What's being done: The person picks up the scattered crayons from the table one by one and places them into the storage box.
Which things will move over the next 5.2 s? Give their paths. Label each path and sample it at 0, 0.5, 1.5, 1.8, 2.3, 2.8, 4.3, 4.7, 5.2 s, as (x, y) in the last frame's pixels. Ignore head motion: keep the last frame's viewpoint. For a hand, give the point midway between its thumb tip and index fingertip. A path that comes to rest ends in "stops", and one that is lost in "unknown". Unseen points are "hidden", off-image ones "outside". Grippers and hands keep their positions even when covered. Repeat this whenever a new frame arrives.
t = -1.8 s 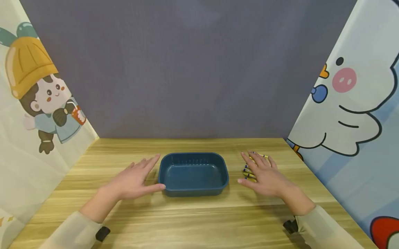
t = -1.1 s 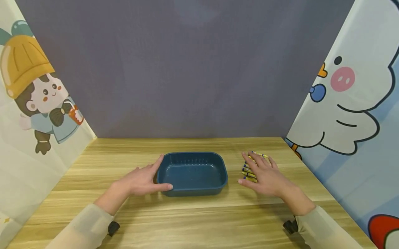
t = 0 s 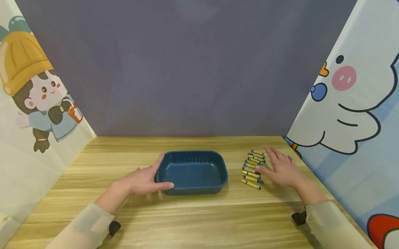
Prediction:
yellow crayon: (259, 153) (259, 153) (260, 153) (260, 153) (253, 147) (221, 151) (177, 170) stops
right hand: (263, 157) (269, 155) (263, 153) (264, 153) (256, 148) (224, 151) (178, 171) stops

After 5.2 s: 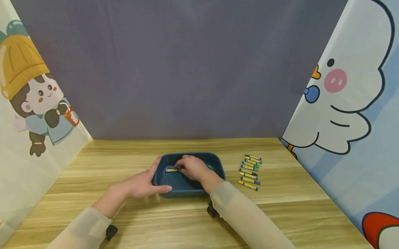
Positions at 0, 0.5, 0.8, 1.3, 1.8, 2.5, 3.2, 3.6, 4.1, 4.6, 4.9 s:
golden yellow crayon: (248, 185) (248, 185) (248, 185) (248, 185) (248, 185) (248, 185) (236, 167) (222, 162) (200, 163) (177, 166) (171, 167)
right hand: (177, 171) (175, 169) (181, 159) (231, 167) (253, 188) (252, 187) (241, 170) (227, 165) (204, 165) (181, 167) (175, 168)

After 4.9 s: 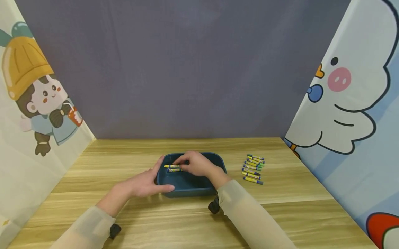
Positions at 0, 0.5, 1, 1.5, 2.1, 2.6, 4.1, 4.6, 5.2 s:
right hand: (177, 167) (179, 173) (180, 175) (179, 175) (178, 173) (189, 164) (259, 184) stops

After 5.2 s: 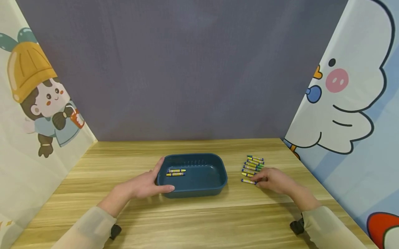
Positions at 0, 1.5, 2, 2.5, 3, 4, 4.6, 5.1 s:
blue crayon with yellow wrapper: (251, 182) (201, 165) (180, 168) (175, 170) (175, 177) stops
right hand: (256, 185) (205, 167) (185, 170) (177, 173) (178, 177) (178, 179) (178, 178) (176, 169)

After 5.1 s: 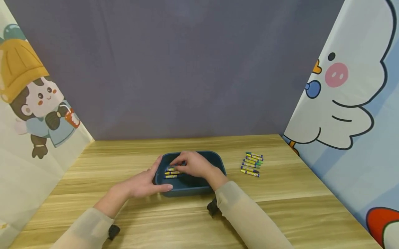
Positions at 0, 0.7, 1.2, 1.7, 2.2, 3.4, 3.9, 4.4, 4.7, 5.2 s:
lemon yellow crayon: (250, 173) (250, 173) (249, 173) (250, 173) (250, 176) (215, 162) (189, 167) (173, 172) (171, 175) (172, 180)
right hand: (174, 169) (229, 159) (255, 174) (256, 178) (256, 179) (221, 164) (194, 169) (178, 173) (176, 176) (177, 181)

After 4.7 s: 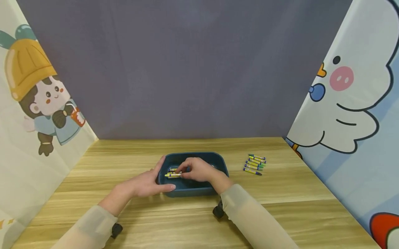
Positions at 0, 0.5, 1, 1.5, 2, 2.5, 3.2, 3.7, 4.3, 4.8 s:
dark crayon with yellow wrapper: (252, 171) (252, 171) (252, 171) (252, 171) (252, 171) (252, 171) (252, 171) (252, 172) (234, 158) (210, 160)
right hand: (179, 176) (179, 181) (179, 182) (178, 180) (195, 162) (246, 163) (257, 174) (257, 175) (240, 160) (215, 162)

